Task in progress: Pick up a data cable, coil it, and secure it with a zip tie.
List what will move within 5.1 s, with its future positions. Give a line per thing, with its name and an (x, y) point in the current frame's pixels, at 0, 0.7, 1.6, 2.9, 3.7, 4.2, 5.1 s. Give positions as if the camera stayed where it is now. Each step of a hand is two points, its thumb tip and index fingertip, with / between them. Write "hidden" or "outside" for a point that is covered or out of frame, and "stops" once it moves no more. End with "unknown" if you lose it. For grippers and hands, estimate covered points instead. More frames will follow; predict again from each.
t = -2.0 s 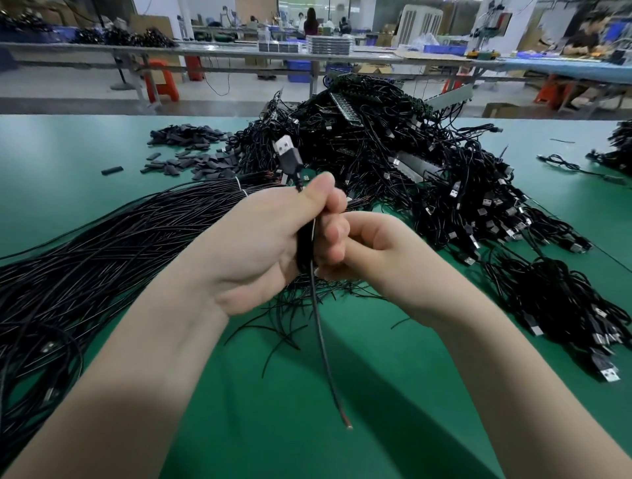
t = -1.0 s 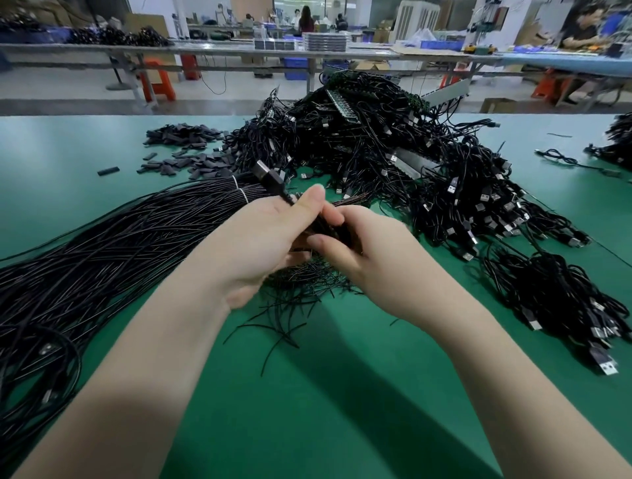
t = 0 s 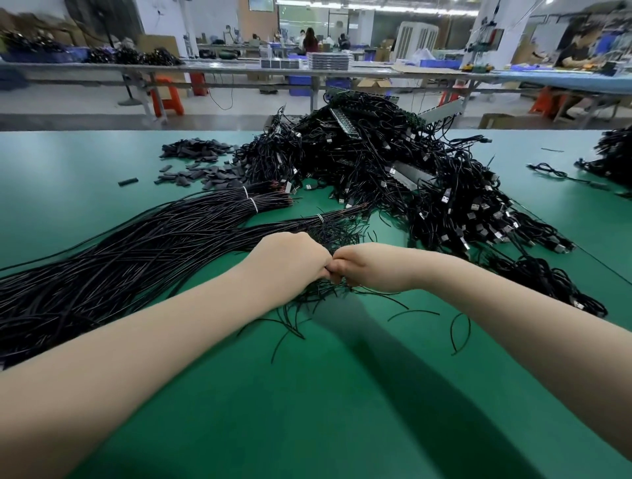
black USB data cable: (329, 265) (307, 274) (319, 279) (336, 292) (328, 279) (320, 279) (319, 276)
thin black twist tie: (383, 295) (378, 298) (321, 285) hidden (332, 278) (320, 279) (319, 276)
left hand: (336, 265)/(325, 263) (317, 274)/(311, 265) (316, 281)/(307, 298) (323, 303)/(314, 311) (322, 264)/(333, 289) (317, 267)/(321, 293) (310, 262)/(313, 291)
right hand: (325, 263)/(339, 281) (386, 297)/(397, 303) (331, 283)/(325, 283) (327, 278)/(331, 282) (336, 275)/(341, 288) (322, 281)/(324, 288) (321, 275)/(328, 280)

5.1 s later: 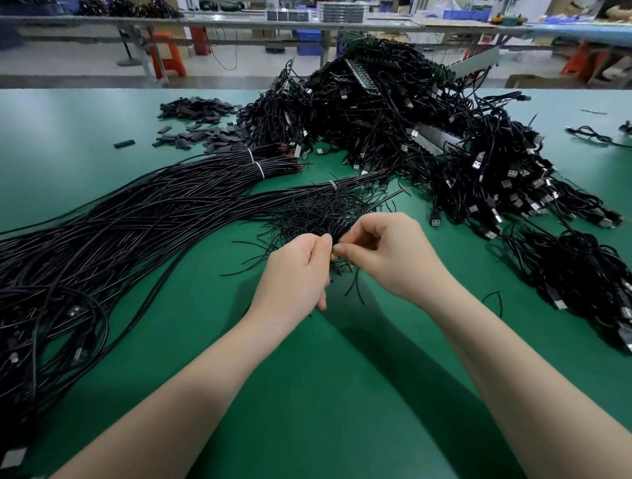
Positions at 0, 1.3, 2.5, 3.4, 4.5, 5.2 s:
black USB data cable: (333, 249) (321, 243) (318, 243) (319, 237) (330, 284) (333, 302)
thin black twist tie: (334, 249) (328, 243) (322, 242) (323, 239) (337, 260) (345, 280)
left hand: (323, 233)/(325, 265) (317, 236)/(326, 264) (308, 236)/(314, 263) (313, 237)/(325, 262) (323, 253)/(339, 282) (342, 278)/(350, 295)
right hand: (335, 247)/(343, 253) (331, 239)/(332, 246) (330, 241)/(328, 241) (323, 244)/(325, 245) (349, 263)/(345, 255) (354, 282)/(355, 288)

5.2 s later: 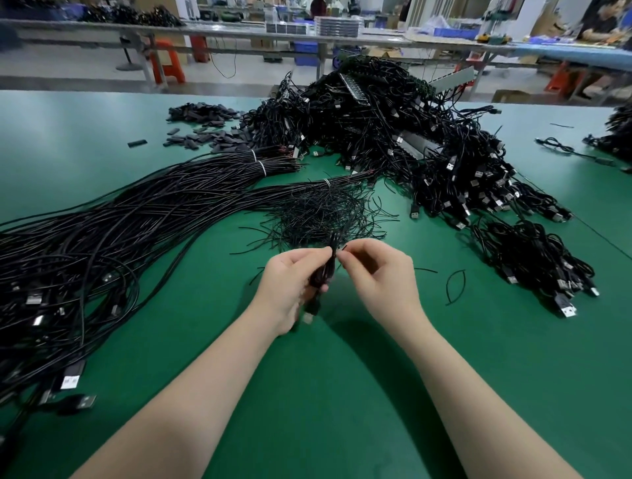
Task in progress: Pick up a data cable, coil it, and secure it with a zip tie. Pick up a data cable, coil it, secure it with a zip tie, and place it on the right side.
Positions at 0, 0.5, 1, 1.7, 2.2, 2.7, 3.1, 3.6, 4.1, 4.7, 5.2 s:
black USB data cable: (324, 269) (326, 268) (325, 271) (332, 266) (330, 267) (521, 246) hidden hidden hidden hidden hidden
black USB data cable: hidden hidden hidden hidden hidden hidden hidden (189, 194) (278, 50) (335, 207) (304, 168)
left hand: (331, 250)/(337, 261) (328, 252)/(334, 245) (331, 251)/(335, 249) (330, 257)/(340, 254) (330, 252)/(346, 265) (302, 232)/(320, 224) (211, 210)/(203, 206) (178, 188)/(173, 196) (269, 57)/(270, 57) (266, 180)/(268, 178) (333, 100)/(359, 127)
right hand: (341, 253)/(342, 258) (338, 247)/(333, 261) (343, 258)/(342, 261) (337, 259)/(336, 251) (333, 262)/(326, 254) (527, 234)/(535, 234) (448, 263)/(458, 242) (457, 265)/(466, 244) (286, 57)/outside unknown

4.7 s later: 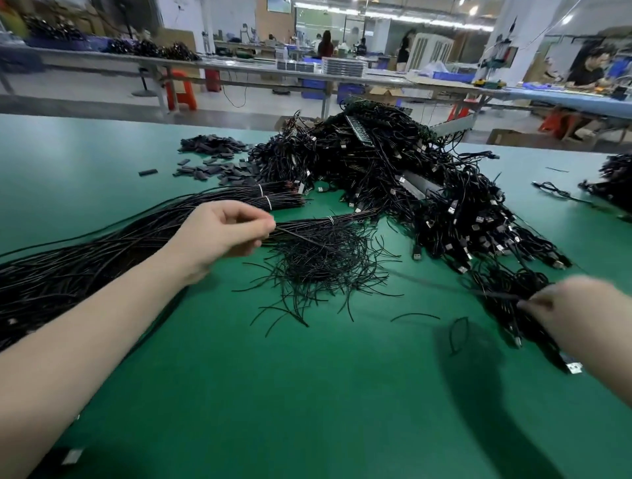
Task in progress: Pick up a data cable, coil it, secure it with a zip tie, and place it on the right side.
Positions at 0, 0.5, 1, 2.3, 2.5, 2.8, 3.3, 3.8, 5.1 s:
black USB data cable: (341, 255) (312, 218) (329, 269) (339, 213) (327, 211) (339, 231) (349, 230) (346, 234) (351, 299)
left hand: (275, 227)/(276, 224) (343, 157)/(367, 181) (360, 236)/(372, 289) (331, 176)/(375, 195) (325, 161)/(346, 177) (346, 175)/(353, 195) (359, 196)/(369, 222) (349, 197)/(365, 223) (355, 296)/(345, 298)

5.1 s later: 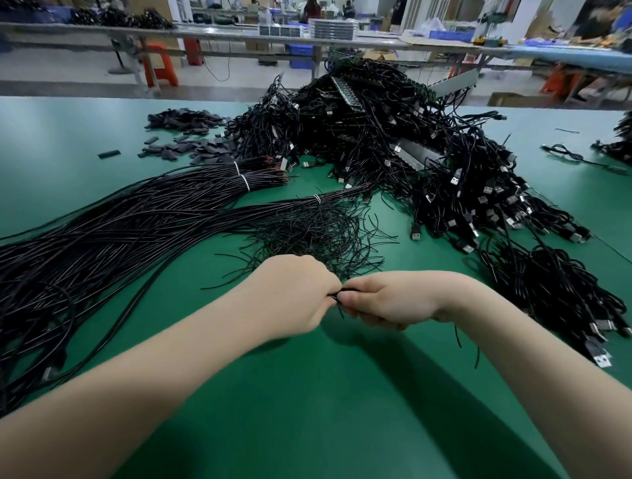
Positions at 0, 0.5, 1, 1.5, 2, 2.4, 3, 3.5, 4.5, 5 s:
black USB data cable: (339, 293) (296, 276) (284, 256) (284, 256) (284, 261) (290, 267) (305, 268) (327, 286) (299, 264) (305, 269)
thin black twist tie: hidden hidden hidden (344, 269) (353, 253) (336, 249) (315, 254) (319, 281) (306, 270) (310, 266)
left hand: (344, 291)/(332, 292) (292, 269)/(302, 291) (277, 258)/(286, 259) (279, 260)/(283, 249) (282, 262)/(285, 253) (292, 263)/(293, 277) (303, 270)/(301, 287) (319, 289)/(325, 288) (300, 265)/(317, 266) (304, 261)/(324, 276)
right hand: (335, 297)/(353, 316) (361, 237)/(356, 245) (333, 277)/(334, 275) (358, 269)/(340, 257) (355, 247)/(354, 244) (337, 246)/(339, 243) (323, 237)/(326, 242) (313, 276)/(321, 273) (301, 271)/(305, 274) (312, 269)/(308, 272)

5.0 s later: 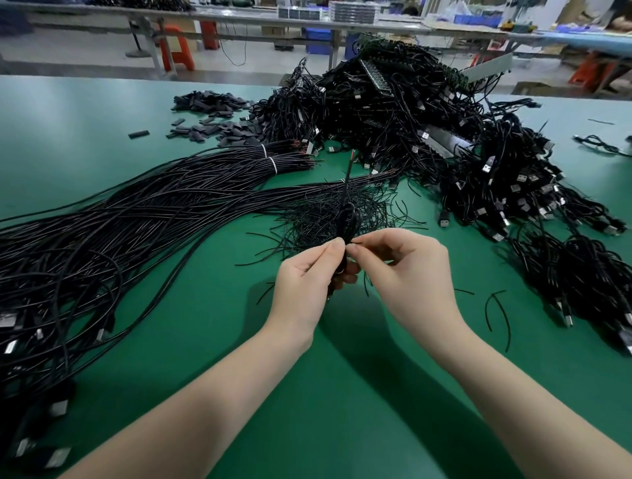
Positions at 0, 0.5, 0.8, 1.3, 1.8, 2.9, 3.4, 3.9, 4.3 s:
black USB data cable: (344, 247) (340, 265) (337, 247) (344, 243) (346, 264) (343, 269) (343, 253) (350, 256) (341, 254)
left hand: (342, 239)/(363, 254) (352, 249)/(352, 269) (339, 233)/(360, 242) (340, 243)/(361, 257) (354, 248)/(361, 266) (347, 253)/(352, 265) (343, 252)/(343, 246) (350, 255)/(358, 248) (343, 250)/(344, 244)
right hand: (350, 247)/(349, 249) (369, 257)/(368, 262) (366, 236)/(360, 226) (348, 247)/(346, 257) (384, 240)/(368, 252) (371, 253)/(357, 257) (358, 258)/(344, 259) (359, 255)/(358, 255) (354, 240)/(350, 251)

